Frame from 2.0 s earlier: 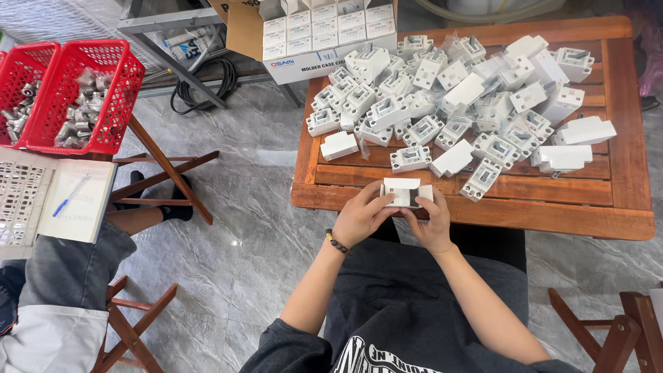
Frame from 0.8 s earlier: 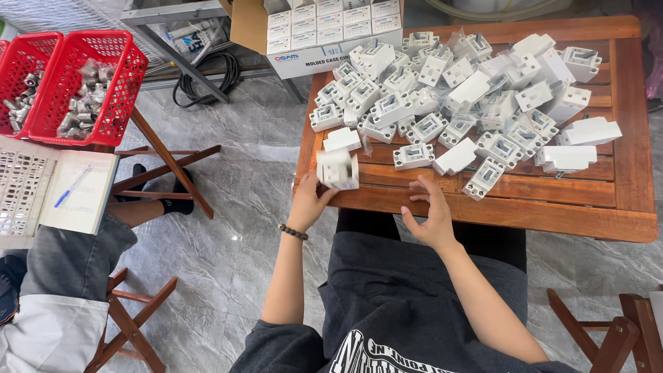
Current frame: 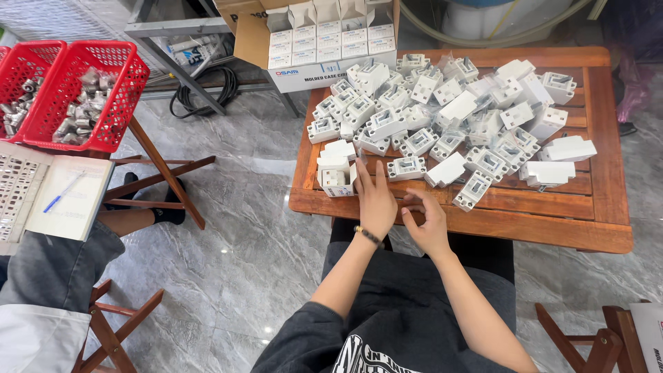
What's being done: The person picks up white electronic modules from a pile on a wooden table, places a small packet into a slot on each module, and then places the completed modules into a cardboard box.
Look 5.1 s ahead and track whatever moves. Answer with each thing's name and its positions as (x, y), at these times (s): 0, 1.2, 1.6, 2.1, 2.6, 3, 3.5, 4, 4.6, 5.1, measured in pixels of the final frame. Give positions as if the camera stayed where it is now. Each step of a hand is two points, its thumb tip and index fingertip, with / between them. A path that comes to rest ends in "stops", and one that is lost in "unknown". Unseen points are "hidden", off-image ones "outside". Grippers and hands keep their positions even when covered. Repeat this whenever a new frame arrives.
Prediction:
small clear packet of screws: (362, 156) (416, 194) (410, 193) (412, 184) (414, 186) (418, 189) (418, 192) (414, 194) (412, 196) (418, 191)
left hand: (384, 190)/(379, 163) (421, 196)/(420, 188) (407, 180)/(405, 180) (413, 192)/(408, 173) (417, 195)/(412, 172) (413, 188)/(414, 180) (406, 184)/(409, 181) (409, 185)/(409, 181) (404, 187)/(412, 185) (410, 205)/(422, 180)
right hand: (404, 208)/(408, 188) (421, 193)/(418, 185) (414, 197)/(418, 184) (419, 193)/(424, 187) (421, 192)/(427, 180) (422, 195)/(422, 192) (420, 191)/(420, 195) (420, 193)/(422, 192) (418, 195)/(426, 187) (420, 191)/(427, 185)

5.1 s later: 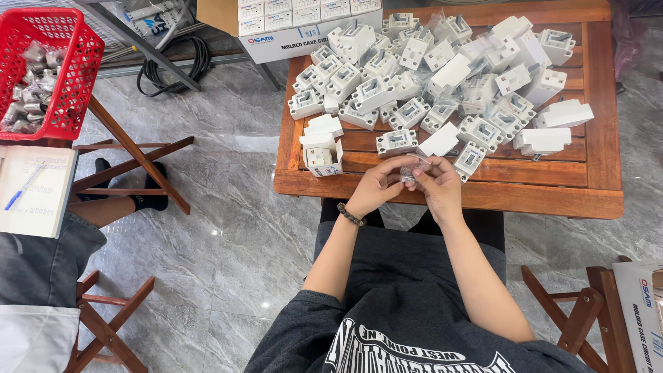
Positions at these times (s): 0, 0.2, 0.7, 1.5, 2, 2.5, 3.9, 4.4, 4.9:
small white product box: (322, 156) (322, 156) (322, 156) (322, 156) (322, 156) (322, 156) (322, 156) (322, 156) (372, 160)
small clear packet of screws: (412, 170) (416, 170) (413, 171) (412, 170) (411, 170) (409, 172) (329, 154) hidden hidden
left hand: (405, 185)/(416, 159) (409, 180)/(414, 167) (405, 169)/(407, 165) (404, 172)/(408, 161) (407, 172)/(410, 164) (400, 166)/(398, 169) (333, 156)/(335, 153) (345, 167)/(333, 164) (390, 174)/(382, 174)

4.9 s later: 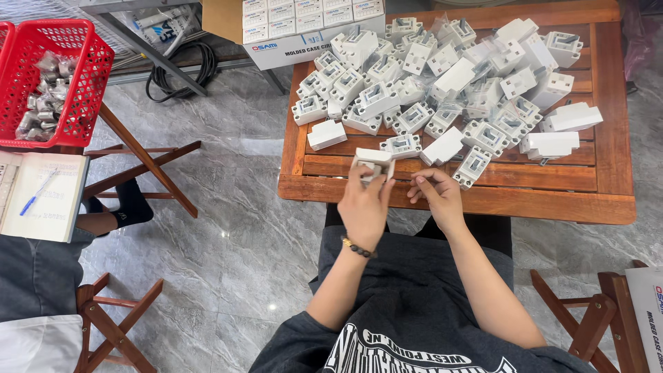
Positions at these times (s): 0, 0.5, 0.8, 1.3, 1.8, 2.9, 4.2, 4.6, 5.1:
small white product box: (373, 166) (382, 171) (382, 171) (404, 171) (405, 173) (404, 175) (404, 175) (396, 182) (311, 41)
left hand: (391, 180)/(383, 180) (380, 194)/(378, 181) (348, 165)/(360, 146) (386, 166)/(391, 153) (393, 170)/(394, 150) (397, 177)/(402, 158) (394, 177)/(410, 174) (392, 196)/(399, 182) (306, 56)/(311, 19)
right hand: (419, 177)/(413, 176) (418, 178)/(411, 174) (418, 177)/(412, 171) (434, 174)/(428, 162) (420, 172)/(423, 154) (429, 177)/(422, 159) (419, 179)/(420, 161) (418, 183)/(416, 163) (396, 176)/(394, 181)

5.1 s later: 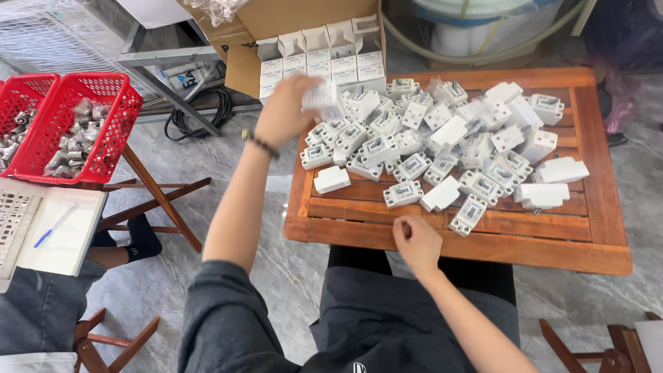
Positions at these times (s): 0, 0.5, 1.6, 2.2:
small white product box: (322, 99) (349, 35) (346, 34) (346, 39)
left hand: (317, 111)/(323, 81) (332, 31)/(352, 16) (336, 26)/(352, 11) (332, 45)/(350, 30)

